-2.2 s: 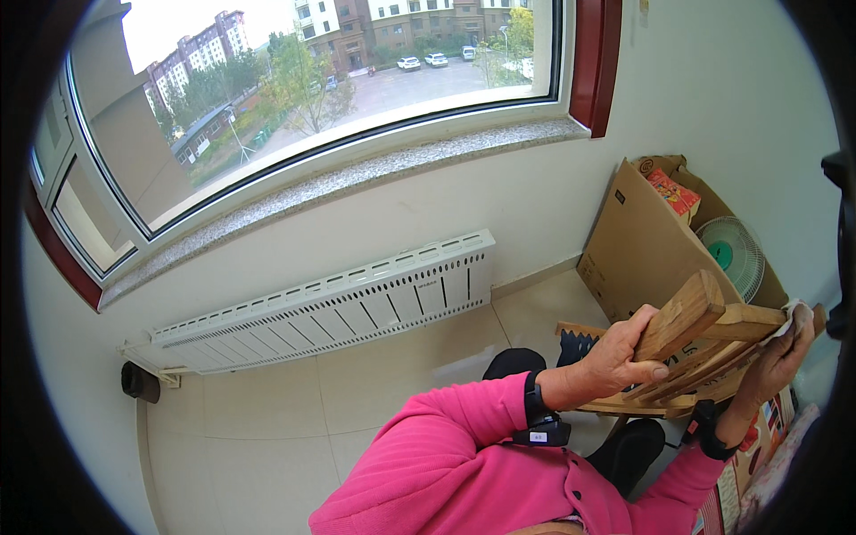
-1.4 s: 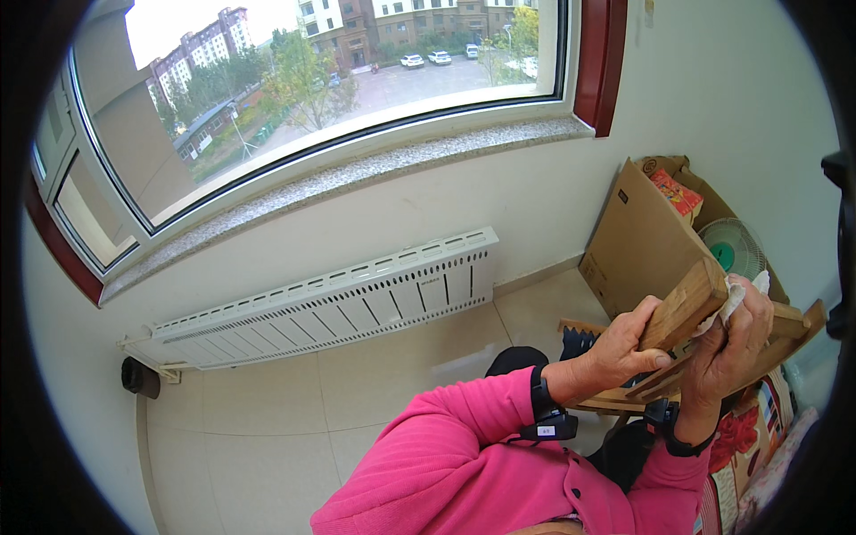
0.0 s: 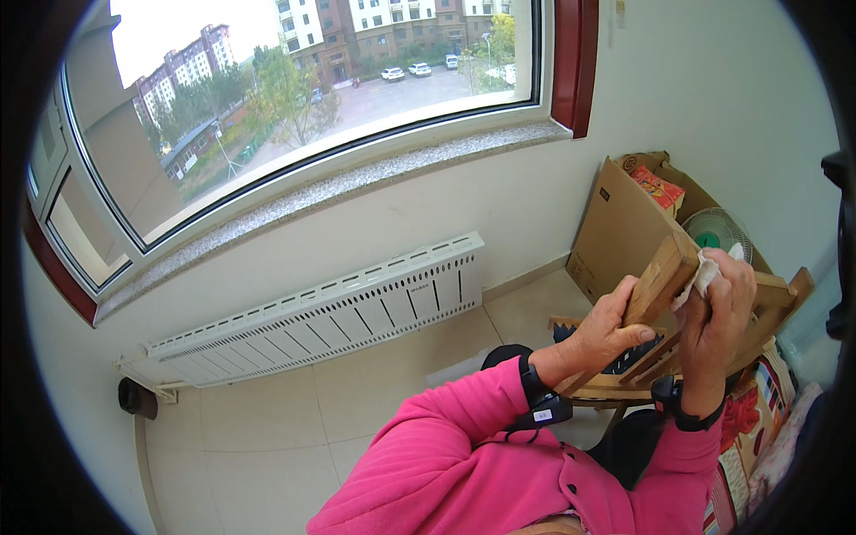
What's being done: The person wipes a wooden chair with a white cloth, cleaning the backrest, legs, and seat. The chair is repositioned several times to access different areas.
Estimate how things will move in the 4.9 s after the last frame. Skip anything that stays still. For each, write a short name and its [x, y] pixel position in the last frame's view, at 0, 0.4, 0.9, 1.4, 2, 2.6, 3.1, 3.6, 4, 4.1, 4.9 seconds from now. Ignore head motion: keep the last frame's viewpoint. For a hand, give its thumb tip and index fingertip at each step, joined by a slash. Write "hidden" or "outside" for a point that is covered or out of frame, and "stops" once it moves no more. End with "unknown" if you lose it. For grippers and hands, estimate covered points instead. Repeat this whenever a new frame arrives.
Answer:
wooden folding chair with blue woven seat: [649, 366] [644, 351] [643, 348] [646, 366] [655, 361] [654, 359] [653, 344] [648, 347] [641, 329] [639, 323] [633, 291]
white cloth: [705, 274] [744, 257] [762, 265] [787, 278] [757, 300] [790, 263] [786, 267] [788, 264] [756, 268] [751, 263] [713, 217]
left hand: [656, 335]/[644, 290] [652, 298]/[643, 266] [652, 296]/[644, 268] [665, 326]/[658, 287] [633, 306]/[630, 274] [637, 304]/[637, 270] [654, 306]/[642, 270] [648, 312]/[639, 282] [613, 252]/[606, 249] [609, 246]/[602, 243] [622, 305]/[617, 284]
right hand: [700, 280]/[708, 273] [757, 252]/[756, 238] [776, 263]/[779, 248] [793, 281]/[794, 267] [770, 291]/[782, 279] [803, 253]/[802, 238] [798, 257]/[788, 242] [786, 255]/[778, 244] [781, 221]/[775, 220] [778, 211]/[772, 209] [729, 176]/[729, 172]

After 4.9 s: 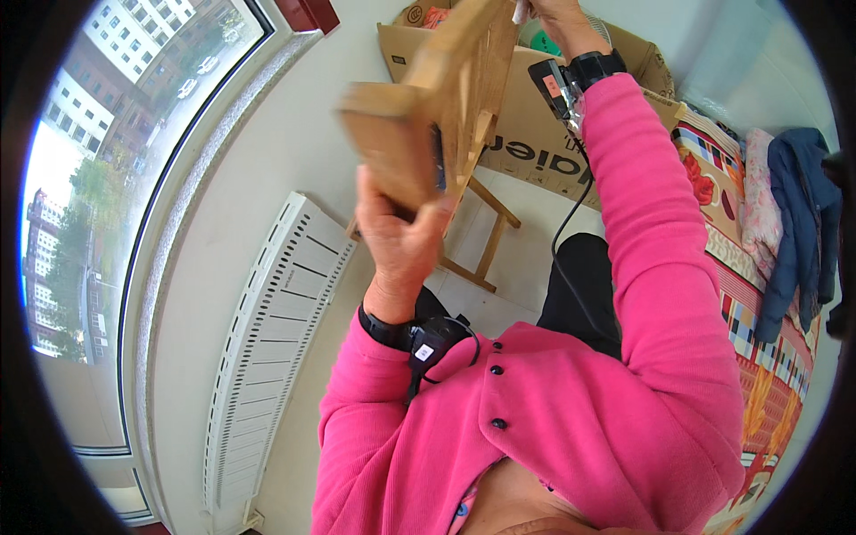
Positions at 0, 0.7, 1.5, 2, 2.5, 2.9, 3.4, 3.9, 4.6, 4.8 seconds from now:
wooden folding chair with blue woven seat: [461, 150] [505, 157] [523, 171] [518, 172] [518, 175] [539, 176] [539, 178] stops
white cloth: [522, 11] [605, 17] [697, 120] [709, 150] [712, 156] [727, 131] [707, 142] [465, 219] [471, 233] [482, 232]
left hand: [436, 191]/[412, 171] [616, 200]/[596, 172] [397, 177]/[377, 172] [390, 210]/[381, 215] [401, 232]/[393, 237] [443, 271]/[428, 265] [444, 233]/[428, 219] [478, 246]/[459, 219] [459, 243]/[448, 244] [452, 236]/[440, 240]
right hand: outside [596, 11]/[594, 13] [714, 117]/[700, 111] [705, 165]/[720, 153] [705, 163]/[726, 150] [724, 139]/[726, 135] [713, 154]/[712, 141] [469, 218]/[462, 199] [476, 229]/[474, 211] [481, 220]/[479, 203]

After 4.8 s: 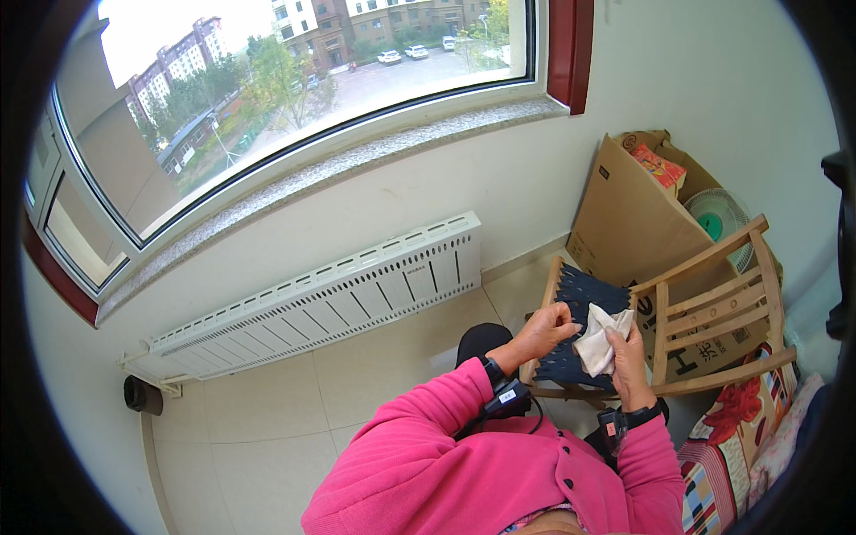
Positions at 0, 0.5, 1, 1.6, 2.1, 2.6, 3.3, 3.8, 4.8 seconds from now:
white cloth: [601, 340] [591, 348] [580, 344] [578, 355] [570, 355] [605, 320] [572, 326] [580, 339] [751, 259]
left hand: [579, 329]/[568, 326] [584, 333]/[587, 341] [578, 319]/[582, 326] [584, 330]/[587, 308] [577, 318]/[580, 323] [578, 318]/[577, 313] [569, 332]/[576, 335] [550, 312]/[540, 302] [552, 329]/[539, 300]
right hand: [607, 330]/[612, 318] [604, 326]/[599, 321] [591, 337]/[587, 327] [592, 331]/[584, 333] [582, 351]/[576, 343] [606, 327]/[607, 316] [572, 340]/[573, 332] [584, 342]/[585, 339] [756, 276]/[754, 271]

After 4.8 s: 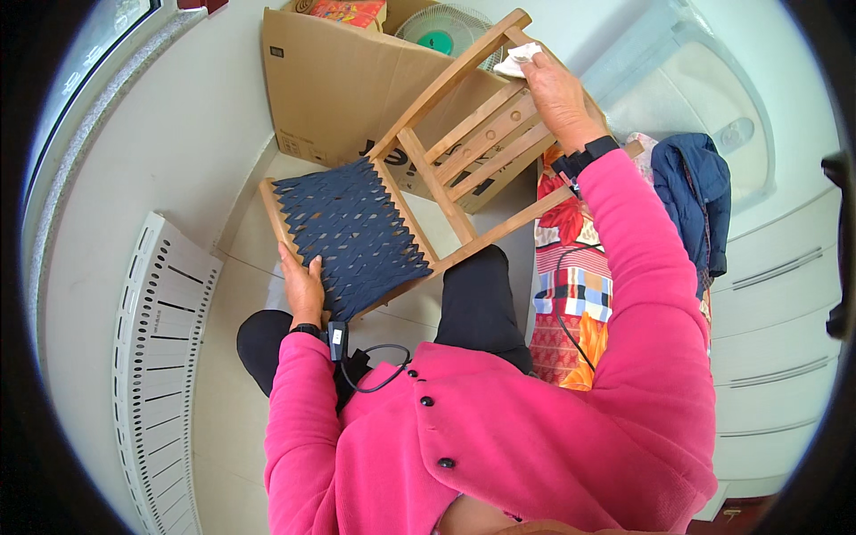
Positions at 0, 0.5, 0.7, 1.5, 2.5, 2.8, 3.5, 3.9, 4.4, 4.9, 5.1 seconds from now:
white cloth: [519, 60] [465, 104] [430, 147] [478, 25] [362, 168] [482, 57] [398, 121] [405, 137] [459, 226] [517, 117] [602, 46]
right hand: [535, 77]/[529, 72] [473, 114]/[472, 115] [422, 162]/[423, 162] [489, 33]/[487, 31] [358, 163]/[355, 158] [492, 65]/[490, 63] [415, 127]/[406, 123] [409, 144]/[410, 145] [463, 234]/[465, 235] [525, 117]/[519, 104] [609, 58]/[607, 46]

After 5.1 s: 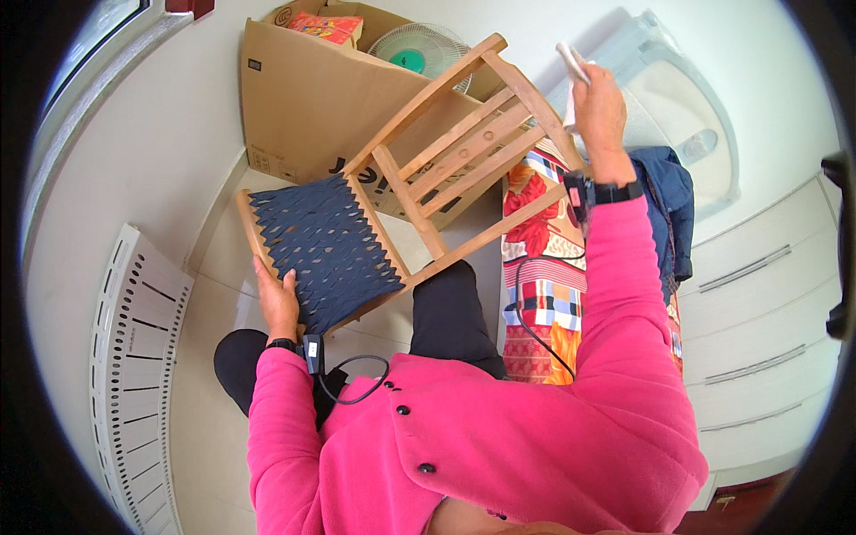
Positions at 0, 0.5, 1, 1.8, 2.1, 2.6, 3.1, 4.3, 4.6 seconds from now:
white cloth: [572, 70] [483, 50] [530, 101] [484, 199] [432, 234] [539, 179] [414, 259] [374, 170] [409, 224]
right hand: [579, 80]/[578, 69] [494, 52]/[492, 45] [546, 105]/[542, 101] [495, 217]/[491, 209] [430, 250]/[432, 249] [548, 188]/[543, 176] [423, 272]/[421, 270] [380, 170]/[381, 170] [414, 219]/[417, 221]

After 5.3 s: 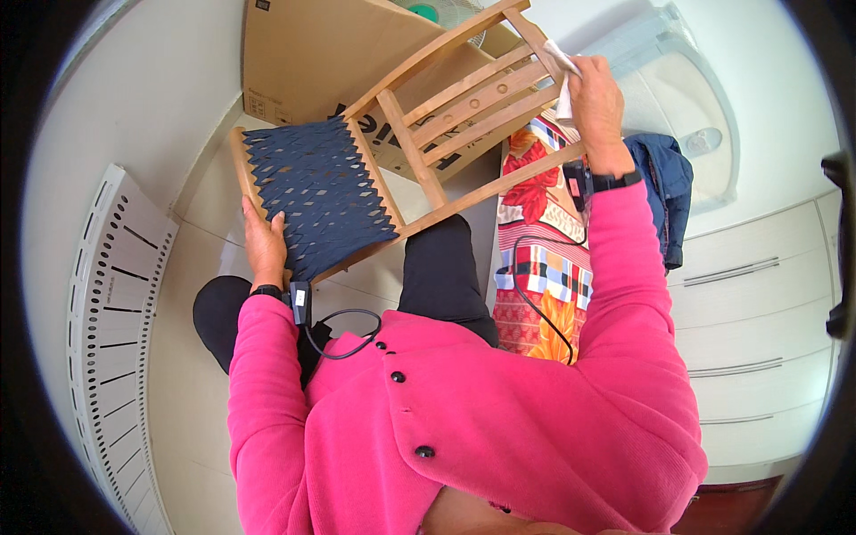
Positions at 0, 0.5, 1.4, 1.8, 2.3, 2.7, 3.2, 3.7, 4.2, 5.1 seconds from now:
white cloth: [564, 72] [494, 114] [536, 48] [448, 109] [490, 45] [500, 38] [396, 110] outside [516, 27] [650, 153]
right hand: [570, 77]/[567, 67] [505, 113]/[500, 102] [545, 59]/[542, 53] [456, 109]/[451, 103] [499, 48]/[498, 37] [510, 48]/[508, 44] [394, 118]/[395, 118] outside [527, 35]/[526, 31] [647, 164]/[654, 153]

